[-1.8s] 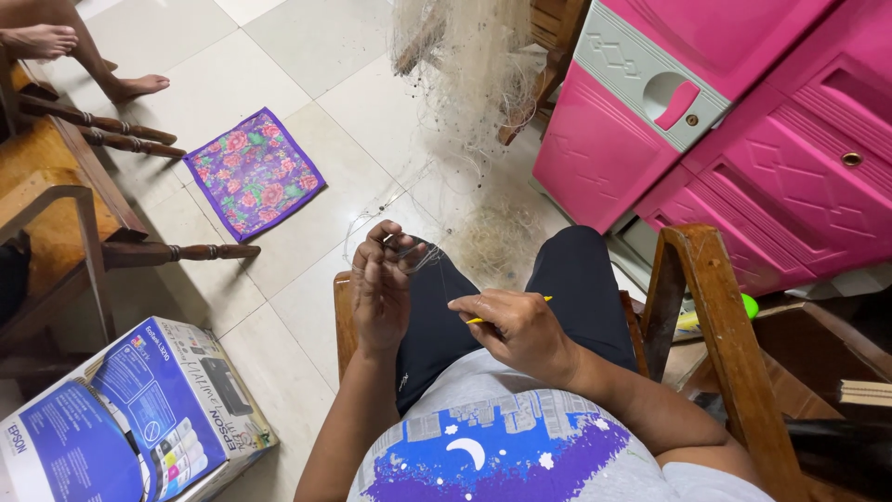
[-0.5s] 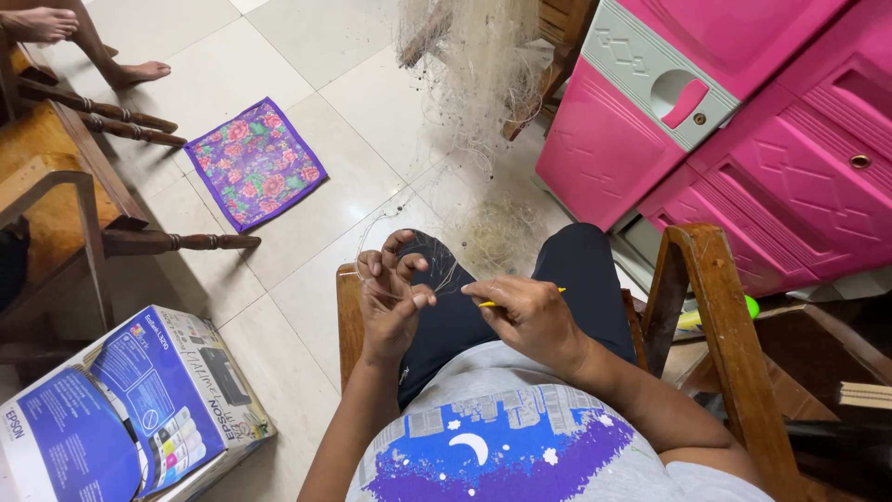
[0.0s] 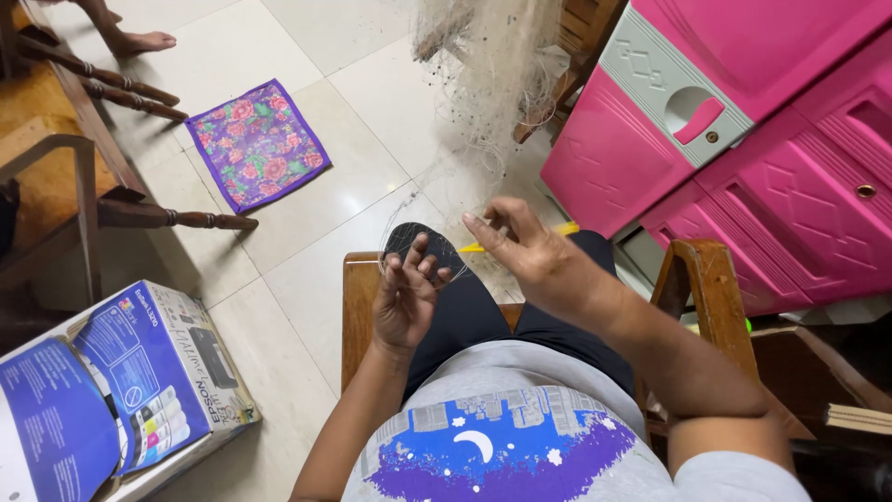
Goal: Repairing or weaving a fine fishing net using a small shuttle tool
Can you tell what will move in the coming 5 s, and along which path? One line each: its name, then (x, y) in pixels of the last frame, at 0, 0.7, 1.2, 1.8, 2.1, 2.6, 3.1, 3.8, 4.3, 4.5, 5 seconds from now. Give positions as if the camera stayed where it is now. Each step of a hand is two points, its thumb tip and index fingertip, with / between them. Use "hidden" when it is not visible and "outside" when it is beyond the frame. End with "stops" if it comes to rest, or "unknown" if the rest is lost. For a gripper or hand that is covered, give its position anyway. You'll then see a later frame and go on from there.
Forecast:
yellow netting shuttle: (519, 238) (440, 200) (433, 202) (414, 225) (373, 308) (345, 366) (375, 361) (442, 185) (420, 225) (398, 263) (437, 324)
fine translucent fishing net: (488, 112) (461, 103) (464, 108) (466, 107) (465, 107) (472, 111) (465, 108) (465, 107) (466, 110) stops
left hand: (390, 268)/(399, 268) (385, 267)/(391, 263) (402, 259)/(419, 266) (358, 272)/(376, 272) (340, 265)/(360, 280) (381, 258)/(380, 272) (408, 249)/(378, 264) (395, 248)/(376, 272) (399, 248)/(380, 273) stops
right hand: (509, 243)/(464, 220) (417, 218)/(426, 229) (427, 226)/(432, 233) (409, 265)/(403, 271) (359, 343)/(363, 347) (337, 397)/(328, 400) (362, 388)/(355, 388) (403, 209)/(417, 217) (390, 266)/(398, 251) (371, 308)/(380, 302) (447, 372)/(449, 366)

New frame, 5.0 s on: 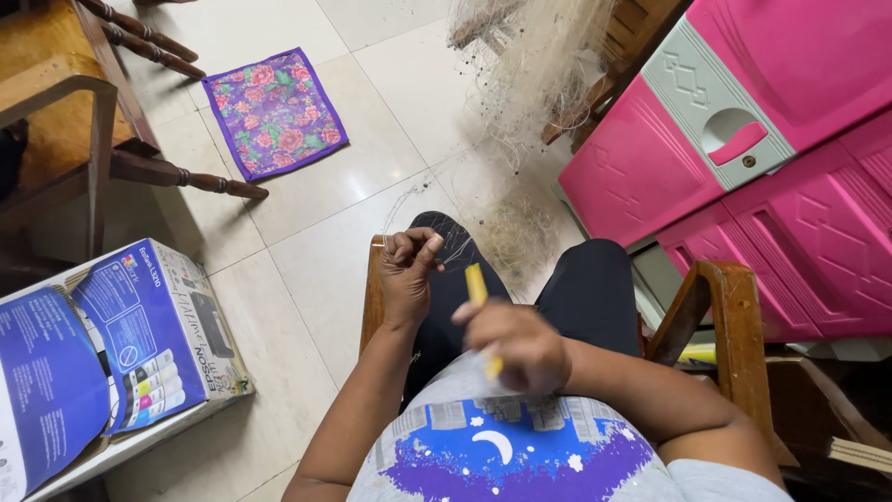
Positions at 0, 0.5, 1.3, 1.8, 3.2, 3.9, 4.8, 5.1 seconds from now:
yellow netting shuttle: (484, 319) (498, 312) (489, 310) (497, 298) (500, 291) (526, 267) (523, 222) (514, 225)
left hand: (436, 236)/(406, 262) (441, 243)/(410, 269) (433, 242)/(409, 268) (425, 245)/(406, 270) (415, 268)/(398, 251) (418, 268)/(398, 252) (441, 240)/(423, 261) (444, 240)/(425, 261)
right hand: (495, 370)/(489, 364) (465, 392)/(451, 395) (465, 306)/(447, 287) (475, 294)/(465, 287) (481, 290)/(472, 282) (508, 262)/(497, 258) (486, 228)/(472, 200) (477, 232)/(473, 213)

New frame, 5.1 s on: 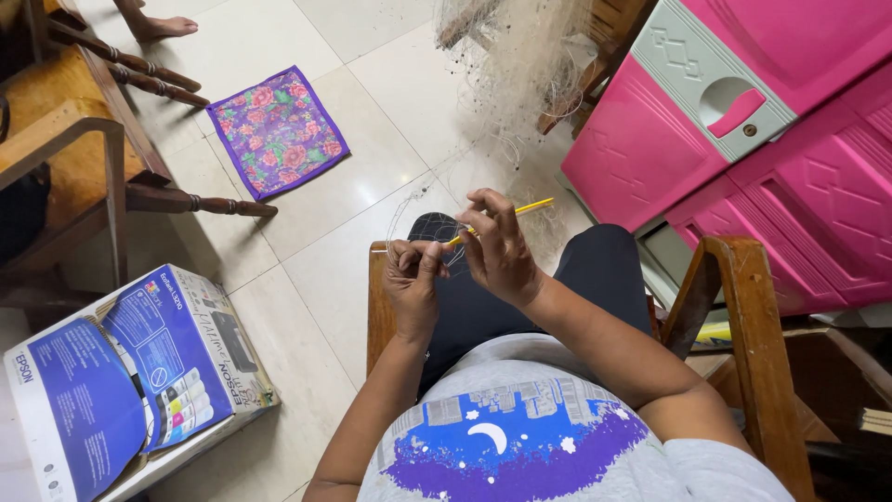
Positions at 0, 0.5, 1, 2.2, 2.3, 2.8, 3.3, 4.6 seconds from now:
yellow netting shuttle: (499, 222) (458, 259) (449, 334) (498, 205) (493, 189) (462, 209) (445, 236) (504, 257)
left hand: (434, 243)/(417, 265) (451, 246)/(425, 273) (451, 243)/(420, 261) (427, 238)/(409, 249) (428, 236)/(415, 248) (426, 238)/(414, 255) (432, 251)/(412, 260) (456, 257)/(420, 263)
right hand: (463, 231)/(456, 213) (442, 286)/(441, 285) (439, 347)/(432, 341) (456, 218)/(446, 219) (456, 205)/(461, 213) (431, 241)/(438, 224) (408, 253)/(419, 253) (475, 258)/(476, 254)

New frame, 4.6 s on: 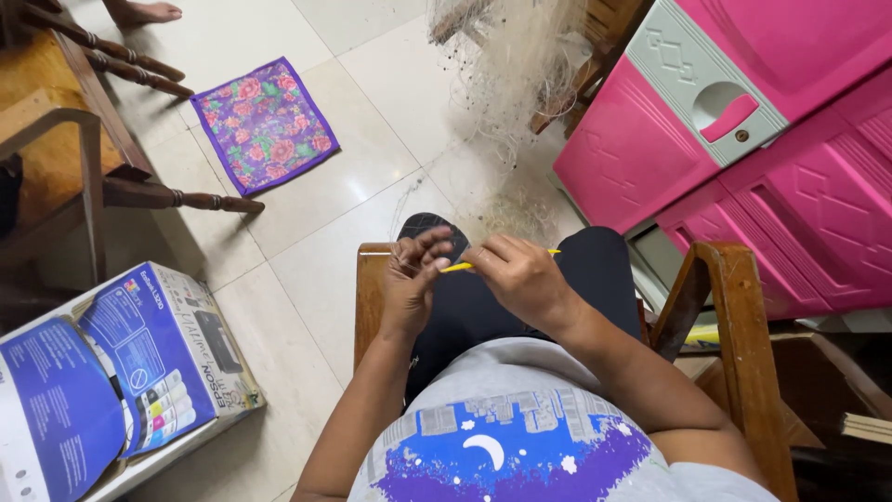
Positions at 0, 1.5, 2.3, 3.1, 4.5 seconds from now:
fine translucent fishing net: (507, 109) (508, 111) (506, 117) (503, 126) (510, 129)
left hand: (447, 259)/(411, 265) (453, 260)/(413, 266) (460, 258)/(420, 267) (460, 262)/(428, 262) (446, 258)/(424, 280)
right hand: (468, 261)/(469, 258) (470, 266)/(463, 258) (469, 273)/(470, 274) (479, 272)/(488, 269) (487, 277)/(487, 278)

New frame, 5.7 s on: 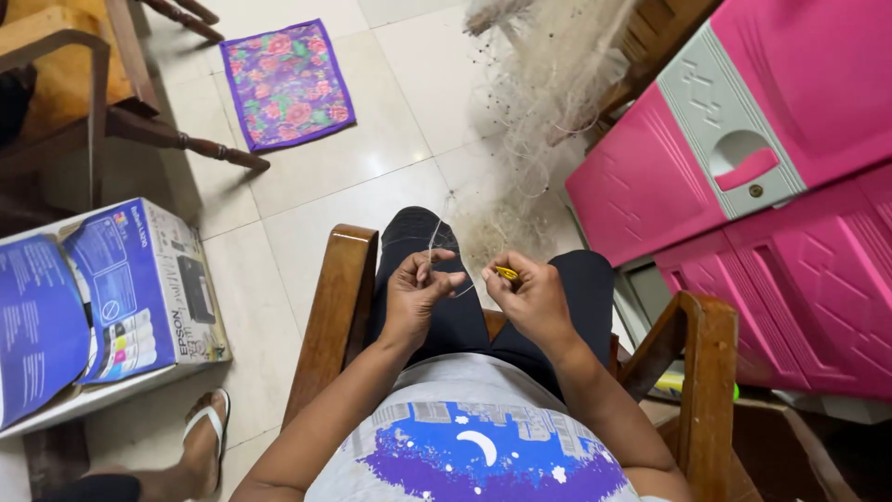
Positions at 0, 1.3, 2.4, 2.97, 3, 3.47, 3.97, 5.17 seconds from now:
yellow netting shuttle: (507, 273) (503, 264) (508, 269) (491, 269) (491, 269) (487, 270) (415, 284) (483, 211)
fine translucent fishing net: (530, 112) (530, 117) (521, 119) (502, 127) (502, 127) (497, 126) (496, 110) (485, 110)
left hand: (460, 276)/(422, 282) (453, 272)/(419, 272) (436, 270)/(420, 272) (424, 268)/(414, 270) (425, 268)/(415, 271) (426, 269)/(417, 272) (420, 269)/(415, 265) (413, 259)/(399, 267)
right hand: (485, 275)/(487, 278) (485, 264)/(489, 261) (515, 278)/(493, 260) (505, 268)/(494, 271) (506, 268)/(494, 271) (500, 270)/(490, 272) (424, 262)/(443, 260) (457, 224)/(445, 227)

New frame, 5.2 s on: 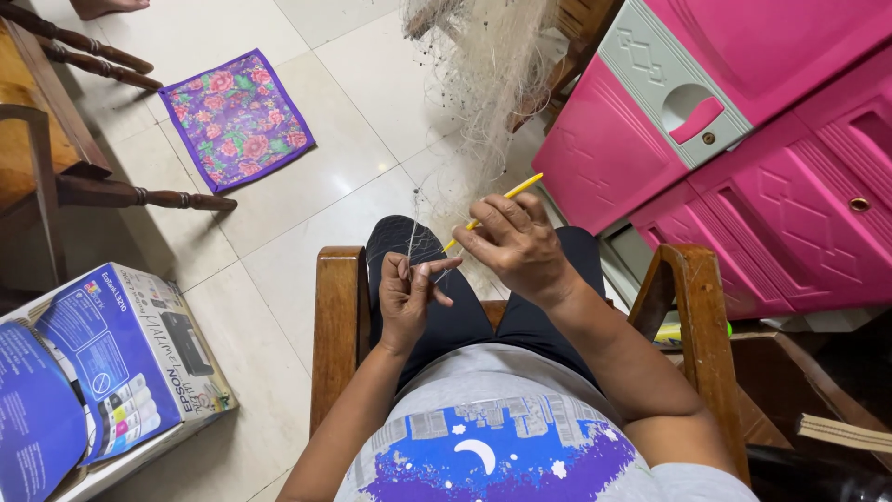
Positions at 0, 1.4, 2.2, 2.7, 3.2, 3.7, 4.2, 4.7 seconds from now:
yellow netting shuttle: (492, 211) (383, 301) (384, 389) (409, 353) (416, 341) (416, 330) (412, 363) (415, 385)
left hand: (422, 265)/(408, 274) (422, 283)/(417, 301) (425, 262)/(415, 271) (414, 259)/(409, 266) (416, 260)/(407, 276) (406, 256)/(403, 271) (449, 268)/(453, 282) (461, 286)/(433, 286)
right hand: (468, 226)/(456, 229) (367, 312)/(355, 312) (375, 409)/(366, 410) (411, 360)/(402, 359) (418, 346)/(411, 345) (419, 335)/(413, 334) (411, 368)/(405, 366) (407, 405)/(385, 409)

